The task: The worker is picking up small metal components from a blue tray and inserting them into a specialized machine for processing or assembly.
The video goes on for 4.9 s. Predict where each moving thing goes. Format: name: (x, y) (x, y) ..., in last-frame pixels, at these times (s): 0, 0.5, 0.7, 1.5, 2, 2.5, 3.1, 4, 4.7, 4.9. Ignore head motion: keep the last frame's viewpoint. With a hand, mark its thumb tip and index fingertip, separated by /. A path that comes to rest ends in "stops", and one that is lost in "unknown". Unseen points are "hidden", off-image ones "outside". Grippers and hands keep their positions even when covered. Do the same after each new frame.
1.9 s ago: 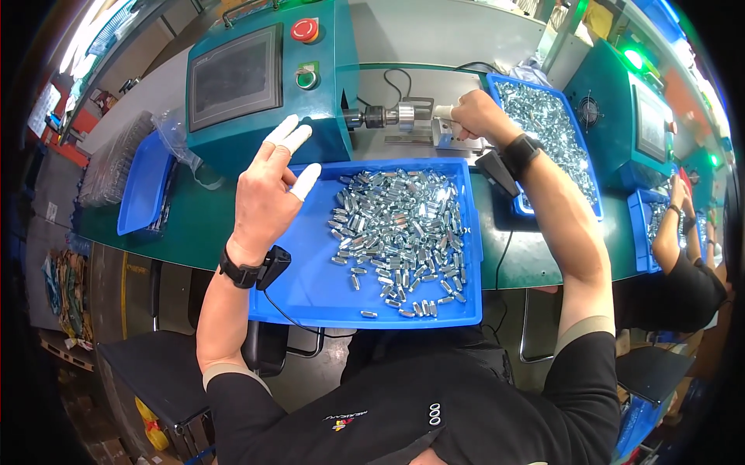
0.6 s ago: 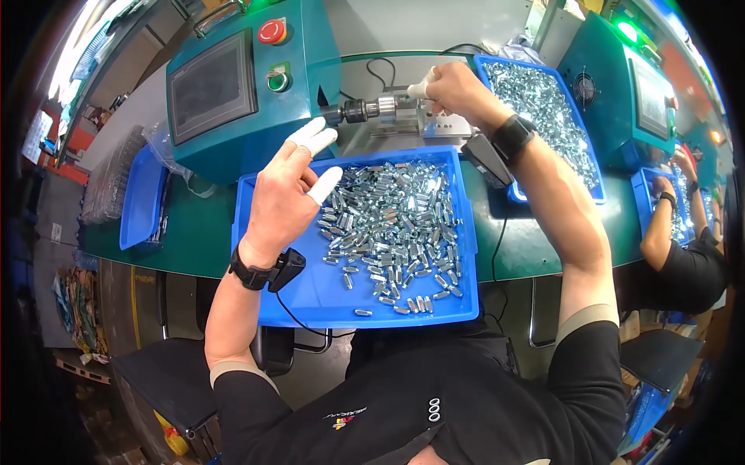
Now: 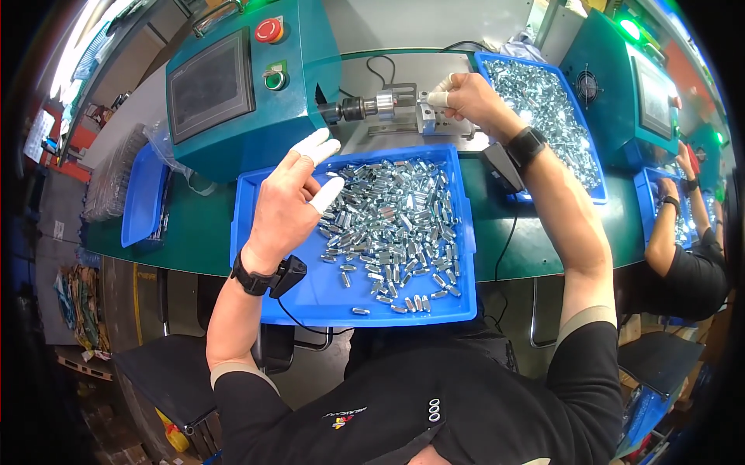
sliding metal fixture block: (426, 116) (426, 118) (425, 117) (419, 113) (413, 110) (405, 109) (401, 109) (407, 108) stops
right hand: (429, 97)/(437, 104) (434, 100)/(433, 105) (432, 103)/(432, 104) (420, 124)/(422, 103) (413, 126)/(417, 104) (404, 128)/(407, 106) (400, 129)/(402, 107) (403, 126)/(400, 109) (408, 127)/(410, 106) (411, 126)/(413, 105)

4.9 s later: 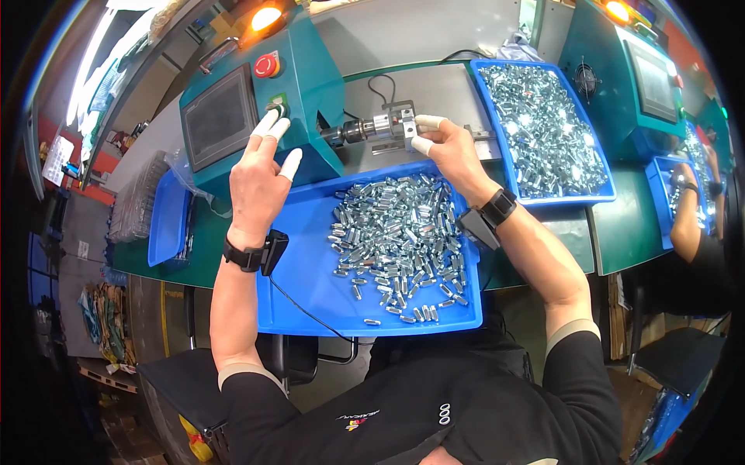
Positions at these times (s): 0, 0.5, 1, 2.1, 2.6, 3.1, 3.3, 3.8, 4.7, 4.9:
sliding metal fixture block: (409, 127) (408, 125) (400, 127) (428, 130) stops
small silver metal component: hidden hidden hidden hidden hidden (324, 231) (343, 216) (401, 222) (424, 148) (424, 113)
left hand: (296, 155)/(287, 123) (297, 178)/(287, 146) (285, 195)/(273, 165) (319, 238)/(319, 216) (327, 243)/(330, 231) (321, 239)/(319, 230) (344, 224)/(341, 213) (396, 228)/(396, 215) (416, 155)/(420, 145) (415, 120)/(419, 110)
right hand: (413, 141)/(414, 120) (409, 139)/(412, 122) (403, 141)/(405, 122) (423, 113)/(432, 110) (417, 111)/(427, 94) (527, 95)/(541, 82) (505, 129)/(510, 111) (410, 232)/(405, 216) (438, 173)/(435, 160) (434, 179)/(430, 169)

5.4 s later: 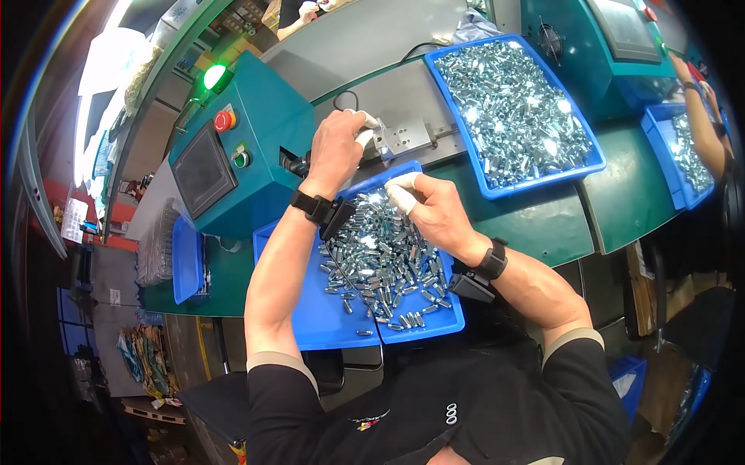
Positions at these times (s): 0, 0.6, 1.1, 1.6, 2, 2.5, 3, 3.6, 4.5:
sliding metal fixture block: (382, 142) (379, 137) (359, 146) (360, 145) (361, 148) (383, 136) (381, 139) stops
small silver metal component: hidden hidden hidden hidden hidden (325, 269) (327, 265) (332, 253) (372, 126)
left hand: (367, 133)/(370, 125) (335, 191)/(335, 178) (309, 271)/(307, 257) (319, 280)/(318, 263) (320, 280)/(320, 262) (324, 278)/(323, 266) (325, 271)/(322, 263) (334, 259)/(329, 250) (356, 130)/(361, 123)
right hand: (391, 193)/(390, 188) (389, 161)/(396, 126) (376, 170)/(375, 130) (380, 173)/(376, 132) (383, 167)/(380, 132) (394, 148)/(400, 118) (373, 133)/(383, 110) (414, 98)/(421, 83) (438, 184)/(437, 160)

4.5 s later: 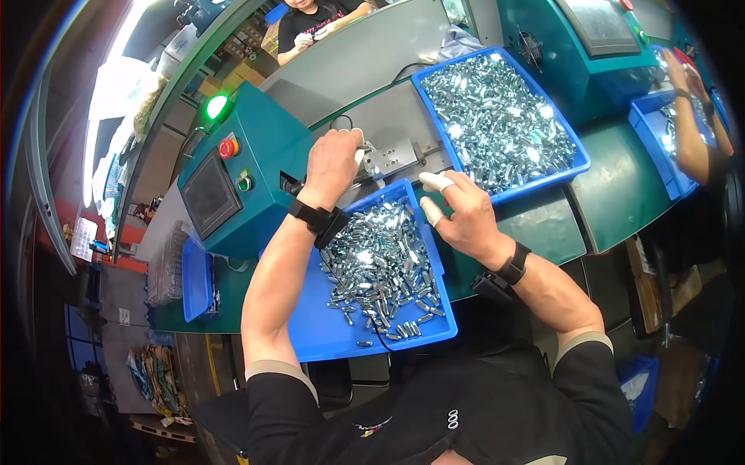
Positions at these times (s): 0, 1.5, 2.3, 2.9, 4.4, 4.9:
sliding metal fixture block: (372, 165) (372, 165) (353, 166) (354, 168) (369, 163) (369, 163)
left hand: (350, 153)/(354, 146) (350, 172)/(354, 163) (324, 295)/(320, 281) (325, 285)/(323, 268) (329, 279)/(326, 271) (319, 270)/(316, 264)
right hand: (427, 199)/(423, 177) (421, 204)/(418, 181) (374, 196)/(365, 158) (375, 201)/(370, 158) (382, 135)/(390, 113) (467, 80)/(480, 64)

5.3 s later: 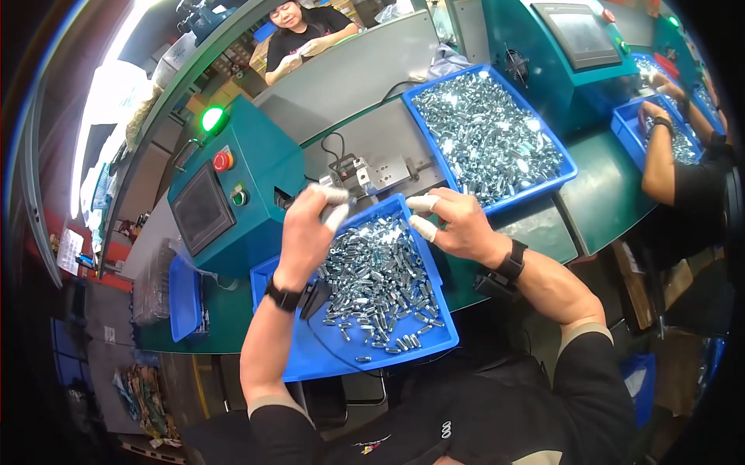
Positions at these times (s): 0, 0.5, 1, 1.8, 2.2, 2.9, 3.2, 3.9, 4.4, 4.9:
sliding metal fixture block: (363, 178) (363, 178) (363, 178) (346, 184) (346, 183) (350, 182) (370, 177) (364, 179) stops
small silver metal component: (350, 202) (359, 169) hidden hidden hidden hidden hidden hidden hidden hidden
left hand: (342, 209)/(340, 199) (352, 172)/(354, 163) (349, 177)/(351, 167) (307, 298)/(304, 284) (319, 290)/(316, 277) (323, 289)/(317, 281) (326, 286)/(320, 279) (325, 280)/(319, 276) (324, 282)/(318, 275) (318, 284)/(316, 276)

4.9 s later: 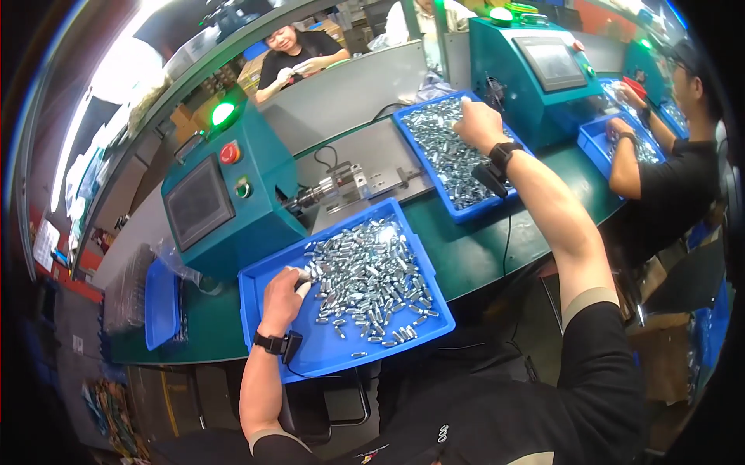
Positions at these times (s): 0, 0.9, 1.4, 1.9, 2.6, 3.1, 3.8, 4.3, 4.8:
small silver metal component: (310, 280) (351, 172) hidden hidden hidden hidden hidden hidden hidden
left hand: (308, 286)/(307, 278) (345, 178)/(346, 169) (341, 181)/(347, 173) (338, 220)/(340, 206) (298, 272)/(297, 277) stops
right hand: (451, 123)/(464, 113) (398, 230)/(394, 201) (398, 231)/(393, 205) (397, 233)/(391, 212) (392, 235)/(387, 219) (395, 240)/(389, 225) stops

